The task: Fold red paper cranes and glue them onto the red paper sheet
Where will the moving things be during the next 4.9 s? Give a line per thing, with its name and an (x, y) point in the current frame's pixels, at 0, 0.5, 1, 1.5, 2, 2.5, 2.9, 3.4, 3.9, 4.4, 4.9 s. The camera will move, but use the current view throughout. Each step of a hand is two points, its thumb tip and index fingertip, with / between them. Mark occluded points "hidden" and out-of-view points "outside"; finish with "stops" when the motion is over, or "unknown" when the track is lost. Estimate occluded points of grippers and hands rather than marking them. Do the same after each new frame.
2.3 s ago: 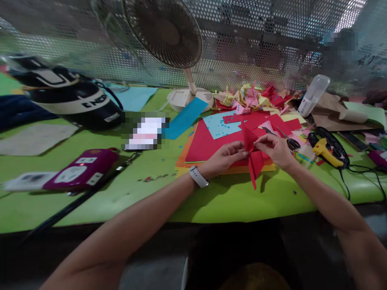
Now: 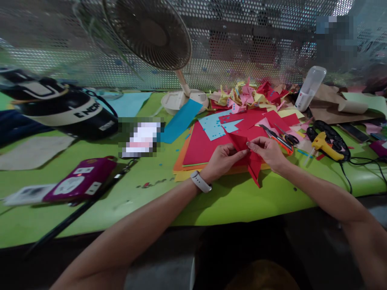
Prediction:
red folded paper crane: (249, 154) (249, 155) (249, 157) (249, 158) (249, 156) (249, 155) (251, 154) (250, 154) (243, 148) stops
left hand: (250, 152)/(251, 149) (250, 152)/(252, 151) (250, 154)/(249, 154) (250, 152)/(249, 155) (250, 153)/(250, 153) (250, 153)/(251, 153) (249, 152)/(244, 157) (250, 154)/(241, 159) (245, 148)/(241, 152) (244, 148)/(240, 154) (243, 148)/(237, 154)
right hand: (244, 144)/(250, 147) (246, 143)/(250, 148) (246, 145)/(251, 147) (243, 146)/(251, 150) (246, 143)/(252, 148) (245, 143)/(253, 148) (247, 142)/(252, 146) (249, 141)/(253, 147) (248, 145)/(252, 146) (248, 147)/(246, 144) (251, 150)/(246, 150)

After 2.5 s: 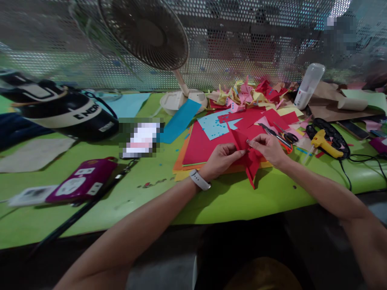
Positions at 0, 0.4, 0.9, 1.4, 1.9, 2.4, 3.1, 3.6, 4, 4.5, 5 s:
red folded paper crane: (249, 154) (250, 153) (249, 153) (242, 147) (241, 145) (240, 147) (240, 148) (241, 146) (241, 148) stops
left hand: (249, 152)/(250, 151) (248, 151)/(243, 155) (249, 152)/(240, 158) (244, 146)/(241, 151) (243, 147)/(239, 153) (242, 146)/(236, 153) (243, 145)/(236, 155) (246, 147)/(238, 158) (246, 149)/(238, 158) (246, 150)/(237, 159) (245, 153)/(241, 157)
right hand: (244, 142)/(252, 147) (246, 141)/(251, 145) (247, 140)/(252, 146) (247, 144)/(251, 145) (247, 146)/(245, 143) (250, 149)/(245, 149) (250, 155)/(243, 155) (251, 147)/(251, 150) (244, 152)/(253, 158) (245, 154)/(253, 159) (245, 156)/(251, 160)

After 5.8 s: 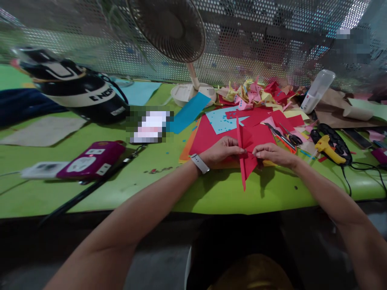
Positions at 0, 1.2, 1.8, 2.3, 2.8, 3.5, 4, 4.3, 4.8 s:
red folded paper crane: (246, 152) (245, 134) stops
left hand: (246, 154)/(243, 155) (247, 138)/(244, 142) (248, 141)/(246, 140) (250, 140)/(248, 142) (248, 140)/(245, 142) (251, 142)/(248, 144) stops
right hand: (253, 157)/(254, 161) (258, 148)/(249, 139) (251, 151)/(246, 153) (251, 146)/(250, 148) (253, 149)/(246, 149) (250, 147)/(252, 147) (250, 145)/(253, 149) stops

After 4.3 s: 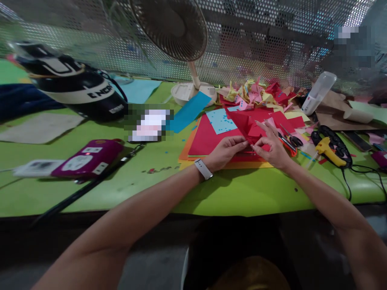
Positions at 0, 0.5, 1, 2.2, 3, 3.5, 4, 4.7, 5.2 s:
right hand: (252, 147)/(254, 150) (251, 146)/(255, 150) (252, 148)/(255, 152) (248, 147)/(253, 151) (249, 143)/(249, 144) (251, 141)/(248, 146) (253, 139)/(260, 148) (252, 140)/(253, 147) (257, 136)/(264, 148)

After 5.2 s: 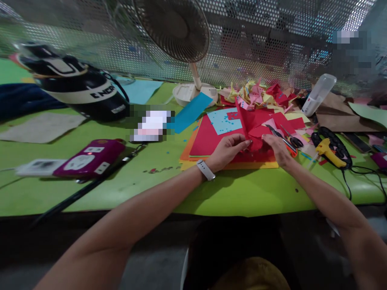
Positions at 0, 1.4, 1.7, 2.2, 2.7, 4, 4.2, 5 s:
red folded paper crane: (251, 136) (252, 140) (259, 147) (251, 170) (249, 138) (245, 142) (245, 141) (244, 137)
left hand: (255, 144)/(249, 147) (253, 142)/(249, 147) (250, 148)/(246, 152) (248, 167)/(245, 167) (241, 130)/(244, 137) (250, 139)/(244, 145) (250, 139)/(245, 146) (251, 138)/(249, 143)
right hand: (258, 137)/(264, 149) (253, 142)/(253, 152) (283, 120)/(268, 139) (254, 172)/(258, 174) (251, 147)/(256, 153) (251, 159)/(245, 157) (250, 159)/(247, 157) (251, 146)/(254, 149)

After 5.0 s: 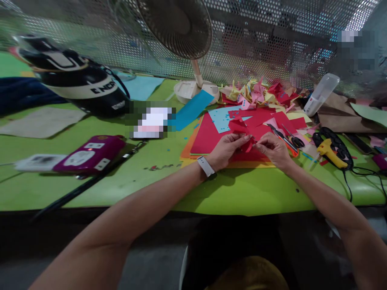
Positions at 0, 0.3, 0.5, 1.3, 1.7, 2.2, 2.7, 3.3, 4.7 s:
left hand: (253, 137)/(251, 142) (255, 140)/(253, 143) (254, 141)/(253, 143) (256, 143)/(259, 141) (256, 145)/(258, 143) (255, 144)/(256, 144) (256, 143)/(254, 141) (252, 138)/(249, 137) (255, 140)/(250, 139)

